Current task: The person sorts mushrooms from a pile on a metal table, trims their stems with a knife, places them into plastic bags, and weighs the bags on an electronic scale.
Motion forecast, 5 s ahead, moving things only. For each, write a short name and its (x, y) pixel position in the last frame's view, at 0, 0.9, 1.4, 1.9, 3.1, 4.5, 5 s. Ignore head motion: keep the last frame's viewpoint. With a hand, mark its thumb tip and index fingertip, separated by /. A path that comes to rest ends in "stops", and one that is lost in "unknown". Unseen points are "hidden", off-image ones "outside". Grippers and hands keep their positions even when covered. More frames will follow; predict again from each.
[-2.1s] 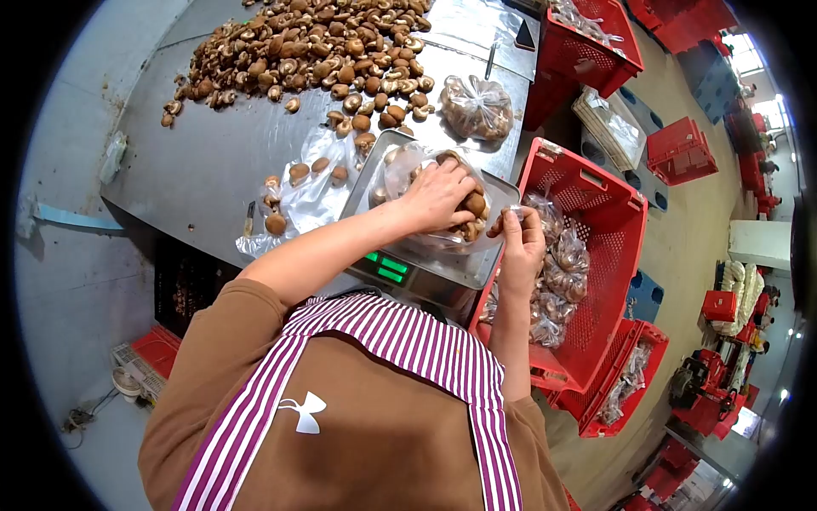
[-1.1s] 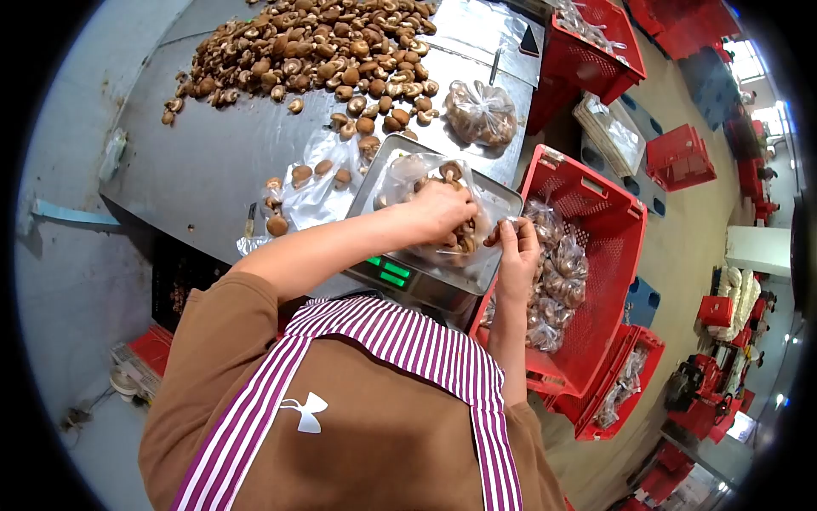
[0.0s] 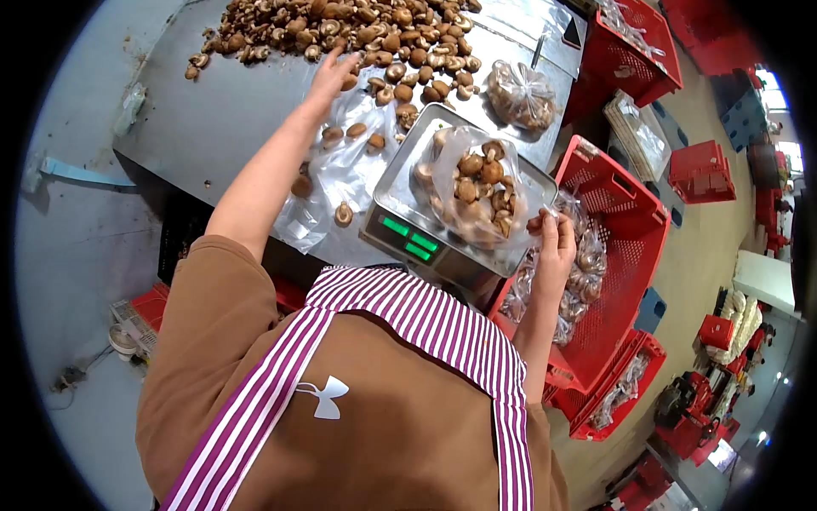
clear plastic bag of mushrooms: (477, 187) (482, 188) (480, 191) (475, 186) (493, 191) (440, 186) (444, 193)
left hand: (362, 56)/(348, 52) (489, 208)/(491, 196) (492, 162)/(482, 154) (459, 104)/(447, 81) (470, 139)/(469, 152) (441, 131)/(437, 140) (437, 115)/(449, 118)
right hand: (550, 219)/(543, 217) (524, 234)/(535, 234) (541, 225)/(538, 226) (544, 224)/(540, 226) (576, 219)/(563, 217) (488, 236)/(489, 230) (492, 219)/(496, 216)

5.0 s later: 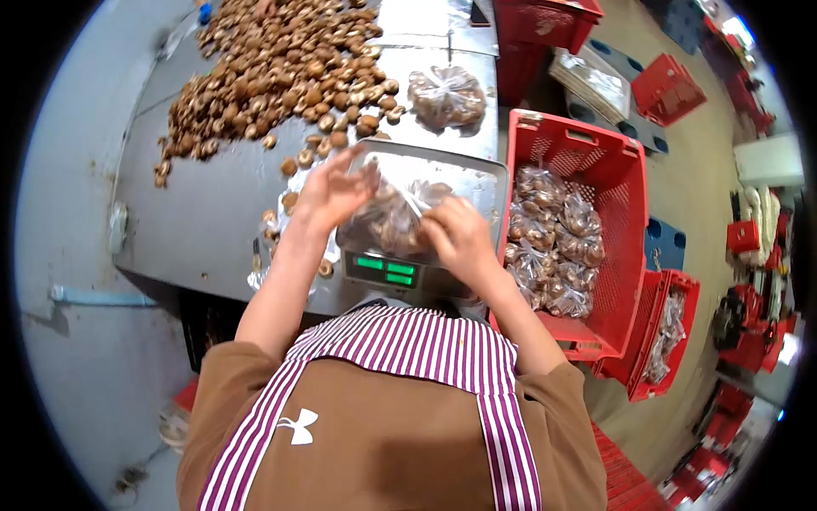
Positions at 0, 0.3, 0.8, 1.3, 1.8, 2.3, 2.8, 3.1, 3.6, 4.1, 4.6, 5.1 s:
clear plastic bag of mushrooms: (401, 217) (413, 208) (413, 208) (407, 209) (532, 208) (581, 191) stops
knotted clear bag of mushrooms: (447, 98) (447, 98) (447, 98) (447, 98) (447, 98) (447, 98) (435, 95) (474, 88) (557, 281) (523, 291) (513, 283) (513, 283)
left hand: (348, 154)/(363, 151) (359, 153)/(365, 138) (305, 187)/(312, 179) (318, 191)/(326, 184) (331, 184)/(337, 181) (331, 180)/(337, 178) (299, 202)/(305, 198) (299, 214)/(304, 209) (318, 220)/(325, 215) (296, 211)/(302, 204) (293, 133)/(293, 119) (306, 117)/(301, 110)
right hand: (428, 227)/(432, 222) (454, 230)/(452, 220) (431, 226)/(440, 188) (416, 216)/(413, 194) (585, 200)/(579, 185) (586, 139)/(587, 126) (451, 91)/(442, 75) (509, 92)/(507, 85) (582, 261)/(578, 251) (542, 272)/(543, 262) (567, 278)/(566, 270) (574, 248)/(571, 243)

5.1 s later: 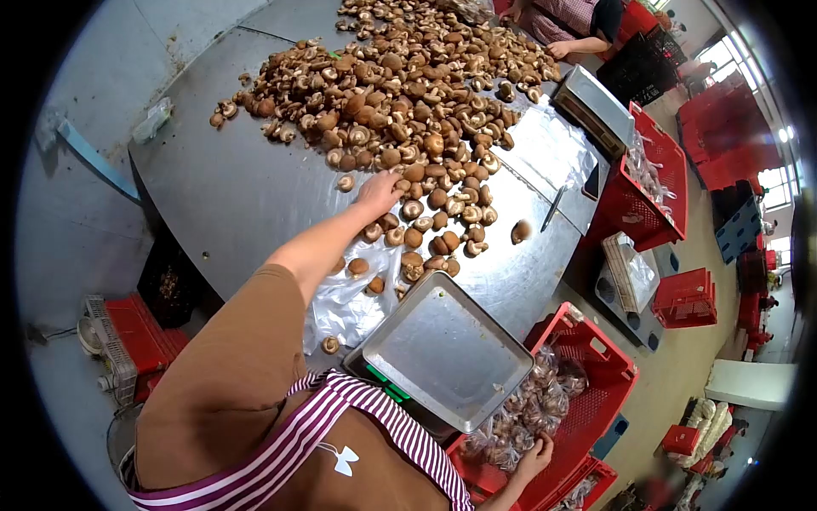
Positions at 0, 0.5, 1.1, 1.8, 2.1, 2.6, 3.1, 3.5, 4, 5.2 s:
brown shiitake mushroom: (400, 187) (405, 265) (395, 350) (372, 365) (374, 364) (302, 317) (212, 267) (199, 253) (200, 246) (218, 248)
small knife with tan handle: (269, 284) (269, 284) (269, 284) (269, 284) (269, 284) hidden hidden hidden hidden (240, 284)
left hand: (398, 191)/(397, 178) (392, 262)/(403, 268) (378, 361)/(390, 330) (368, 369)/(379, 349) (365, 367)/(378, 349) (284, 307)/(297, 300) (201, 260)/(214, 258) (190, 251)/(200, 243) (191, 243)/(201, 234) (217, 253)/(222, 238)
right hand: (540, 441)/(540, 435) (498, 389)/(505, 372) (406, 362)/(396, 342) (390, 374)/(394, 369) (392, 368)/(393, 362) (343, 342)/(344, 333) (278, 303)/(281, 299) (258, 291)/(273, 288) (263, 280)/(274, 280) (237, 299)/(245, 283)

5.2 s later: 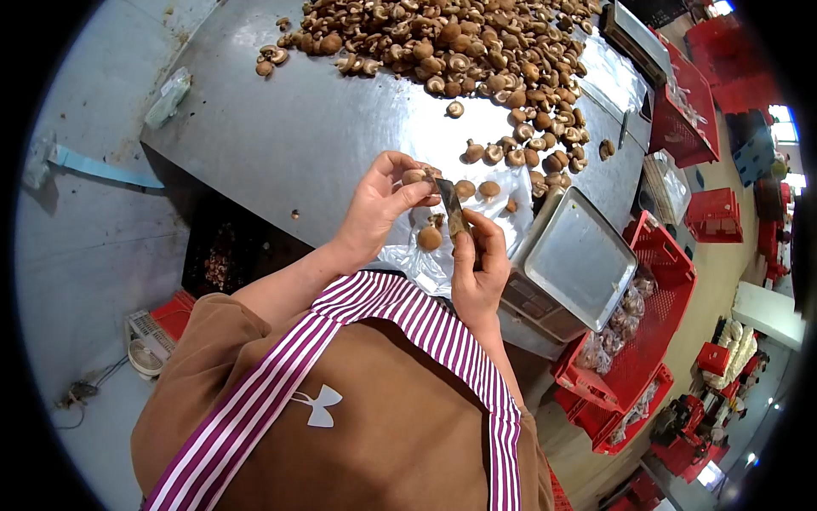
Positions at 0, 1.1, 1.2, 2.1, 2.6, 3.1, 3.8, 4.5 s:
brown shiitake mushroom: (419, 180) (424, 187) (424, 187) (428, 194) (425, 196) (435, 202) (386, 189) (371, 160)
small knife with tan handle: (456, 217) (457, 219) (457, 222) (457, 226) (451, 231) (470, 225) (406, 222) (360, 206)
left hand: (423, 186)/(421, 168) (433, 189)/(432, 174) (434, 188)/(432, 174) (437, 199)/(436, 183) (436, 196)/(438, 184) (410, 176)/(433, 187) (375, 179)/(386, 181) (365, 154)/(369, 153)
right hand: (463, 234)/(470, 214) (468, 242)/(472, 222) (468, 242)/(471, 223) (468, 249)/(472, 229) (468, 252)/(471, 234) (483, 248)/(480, 233) (412, 230)/(416, 215) (410, 230)/(412, 215)

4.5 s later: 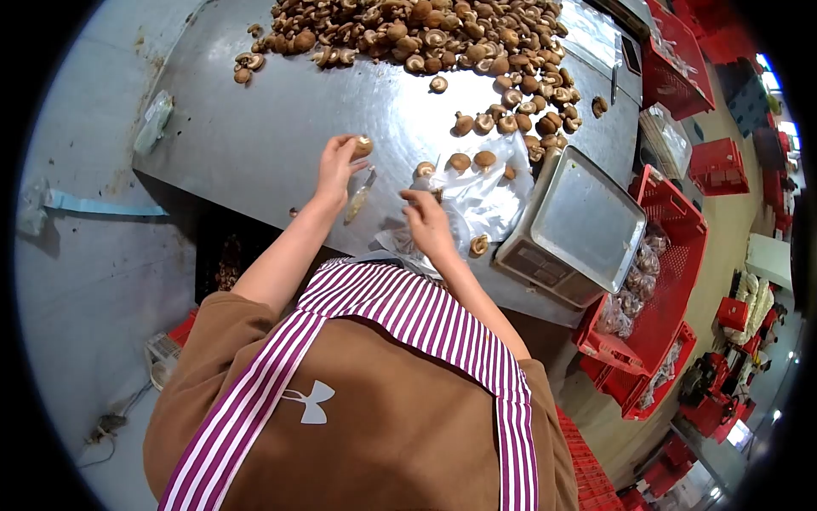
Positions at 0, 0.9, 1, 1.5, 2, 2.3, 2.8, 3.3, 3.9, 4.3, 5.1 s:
brown shiitake mushroom: (360, 147) (437, 105) stops
empty clear plastic bag: (428, 233) (428, 233) (417, 234) (422, 237) (433, 214) (437, 204) (436, 209) (431, 178) (426, 188) (429, 188) (415, 181)
left hand: (351, 140)/(356, 139) (412, 198)/(407, 191) (416, 203)/(409, 196) (433, 206)/(425, 205) (440, 165)/(444, 170) (439, 155)/(437, 141) (435, 186)/(433, 182) (367, 149)/(367, 153) (263, 94)/(251, 95) (250, 48)/(238, 42) (214, 60)/(214, 62)
right hand: (407, 210)/(407, 194) (452, 218)/(454, 200) (452, 218)/(454, 201) (461, 223)/(461, 210) (465, 206)/(476, 186) (455, 200)/(462, 202) (454, 189)/(452, 189) (531, 158)/(523, 165) (452, 172)/(457, 179) (446, 168)/(449, 170) (435, 157)/(443, 161)

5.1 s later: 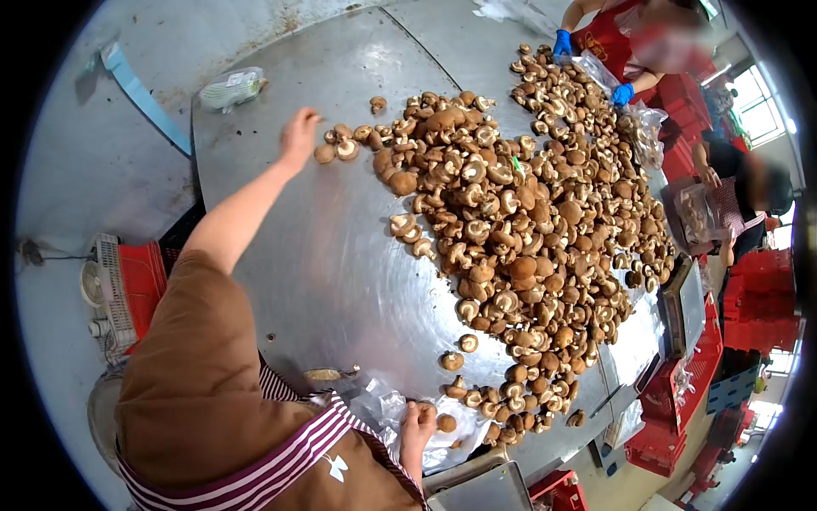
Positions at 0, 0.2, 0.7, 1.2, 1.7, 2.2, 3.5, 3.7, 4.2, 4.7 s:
left hand: (312, 118)/(312, 117) (203, 170)/(199, 162) (337, 122)/(333, 113) (447, 181)/(443, 167) (470, 323)/(496, 300) (449, 86)/(447, 78) (488, 355)/(511, 347) (430, 177)/(431, 153) (445, 216)/(444, 207) (501, 366)/(518, 344)
right hand: (412, 404)/(414, 412) (411, 405)/(414, 412) (419, 406)/(421, 412) (405, 401)/(406, 407) (404, 405)/(405, 412) (405, 403)/(406, 410) (401, 398)/(402, 404) stops

